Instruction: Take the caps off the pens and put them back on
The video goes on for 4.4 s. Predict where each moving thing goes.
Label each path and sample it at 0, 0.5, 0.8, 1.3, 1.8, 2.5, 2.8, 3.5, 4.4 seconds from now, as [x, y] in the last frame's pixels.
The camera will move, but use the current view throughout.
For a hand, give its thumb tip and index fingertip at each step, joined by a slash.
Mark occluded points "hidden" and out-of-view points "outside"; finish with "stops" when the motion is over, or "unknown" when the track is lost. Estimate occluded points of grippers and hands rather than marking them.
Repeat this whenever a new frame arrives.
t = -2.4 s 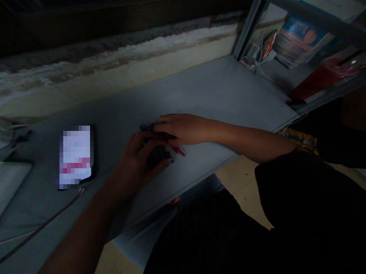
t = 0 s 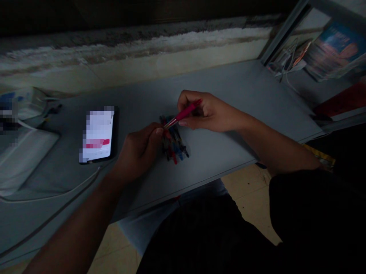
red and clear pen: [171, 123] [172, 124] [169, 121] [175, 123] [180, 127] [180, 122] [176, 128] [167, 131] [163, 125]
left hand: [164, 130]/[167, 141] [164, 130]/[165, 140] [158, 127]/[160, 137] [166, 132]/[165, 139] [170, 149]/[173, 138] [171, 145]/[173, 136] [170, 142]/[171, 131] [162, 138]/[170, 132] [155, 132]/[158, 129]
right hand: [174, 130]/[185, 122] [172, 107]/[188, 117] [171, 108]/[188, 116] [169, 118]/[179, 104] [179, 120]/[175, 99] [175, 102]/[183, 92] [170, 122]/[176, 110] [170, 116]/[185, 123] [171, 117]/[183, 125]

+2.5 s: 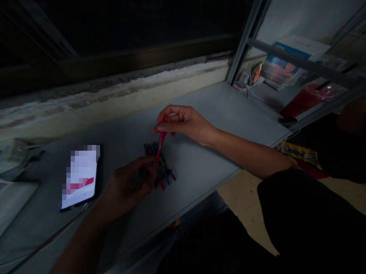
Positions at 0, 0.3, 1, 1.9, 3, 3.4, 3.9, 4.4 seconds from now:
red and clear pen: [158, 151] [156, 157] [149, 160] [145, 155] [163, 166] [161, 158] [170, 157] [169, 158]
left hand: [156, 172]/[159, 162] [156, 169]/[157, 157] [147, 166]/[155, 159] [141, 161]/[144, 158] [179, 190]/[175, 185] [181, 180]/[175, 179] [188, 186]/[183, 179] [182, 183]/[180, 182]
right hand: [151, 134]/[160, 123] [150, 153]/[156, 138] [150, 146]/[168, 148] [154, 145]/[167, 149] [147, 142]/[168, 148] [143, 144]/[166, 146] [150, 151]/[170, 160] [152, 165]/[173, 165]

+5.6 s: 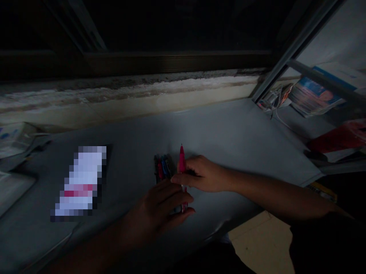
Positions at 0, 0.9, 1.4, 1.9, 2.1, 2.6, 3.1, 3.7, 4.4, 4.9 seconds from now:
red pen: [162, 178] [162, 178] [162, 178] [153, 171] [155, 175] [162, 185] stops
blue pen: [167, 176] [167, 176] [167, 176] [158, 167] [169, 182] stops
black and clear pen: [172, 174] [172, 174] [173, 180] [172, 173] [170, 170] [185, 183] [178, 174] [172, 165] [172, 163] [174, 167]
red and clear pen: [183, 180] [189, 174] [200, 168] stops
left hand: [192, 211]/[190, 204] [194, 210]/[194, 189] [181, 188]/[179, 193] [170, 180]/[174, 176] [169, 179]/[169, 173] [177, 196]/[182, 190] [171, 184]/[173, 183] [160, 171]/[162, 183] [163, 172]/[169, 170] [163, 174]/[170, 176]
right hand: [166, 184]/[183, 184] [169, 170]/[193, 178] [186, 162]/[202, 167] [177, 177]/[193, 176] [173, 180]/[194, 178] [172, 175]/[201, 185] [182, 146]/[206, 173] [181, 163]/[186, 158] [182, 160]/[184, 154] [188, 163]/[190, 163]

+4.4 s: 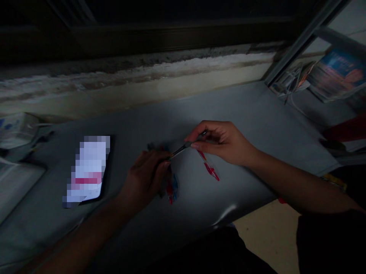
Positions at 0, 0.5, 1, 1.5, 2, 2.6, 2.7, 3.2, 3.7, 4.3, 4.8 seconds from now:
blue pen: [172, 174] [172, 174] [172, 174] [172, 174] [172, 174] [172, 174] [172, 174] [172, 174] [171, 167] [179, 161] [186, 161]
black and clear pen: [176, 153] [178, 158] [179, 152] [178, 160] [174, 157] [175, 155] [178, 156] [190, 165] [197, 170] [203, 174] [203, 174]
left hand: [167, 162]/[173, 160] [168, 164]/[175, 166] [169, 165]/[170, 160] [171, 165]/[171, 163] [167, 163]/[168, 159] [170, 162]/[170, 158] [172, 165]/[172, 159] [196, 181]/[192, 167] [182, 166]/[177, 167] [186, 168]/[182, 154] [207, 176]/[203, 150]
right hand: [187, 151]/[188, 144] [194, 153]/[196, 154] [189, 142]/[188, 133] [181, 154]/[193, 154] [178, 141]/[195, 146] [180, 149]/[195, 151] [180, 144]/[202, 152] [181, 144]/[201, 149] [180, 148]/[201, 150] [178, 172]/[194, 163] unknown

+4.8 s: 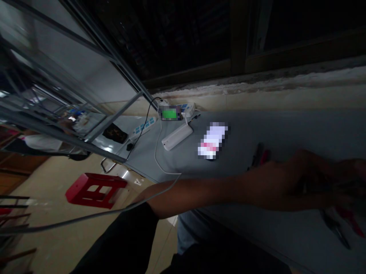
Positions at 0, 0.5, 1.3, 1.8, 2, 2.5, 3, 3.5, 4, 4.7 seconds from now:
blue pen: [319, 167] [339, 171] [317, 163] [313, 158] [311, 157] [323, 157] [332, 155] [310, 159] [317, 161] [312, 163]
left hand: [335, 205]/[341, 172] [300, 177]/[304, 169] [275, 166]/[280, 175] [277, 164]/[281, 170] [280, 166]/[284, 170] [292, 173]/[281, 182] [290, 173]/[283, 183] [288, 171]/[280, 180] [287, 171]/[279, 180] [288, 175]/[278, 181]

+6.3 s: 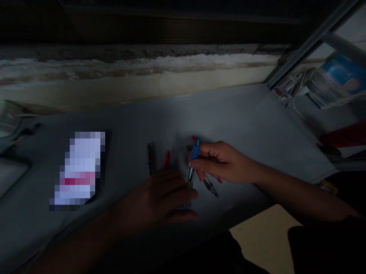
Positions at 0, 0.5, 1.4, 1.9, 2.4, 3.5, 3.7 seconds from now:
red pen: [166, 167] [166, 167] [166, 167] [160, 186] [184, 196] [180, 160] [180, 164]
left hand: [198, 213]/[194, 200] [196, 207]/[193, 200] [197, 207]/[194, 203] [170, 169]/[162, 176] unknown
right hand: [184, 175]/[199, 177] [182, 171]/[200, 176] [181, 172]/[199, 176] [186, 166]/[204, 167] [179, 207]/[204, 197] [194, 160]/[196, 157] [195, 158]/[201, 166]

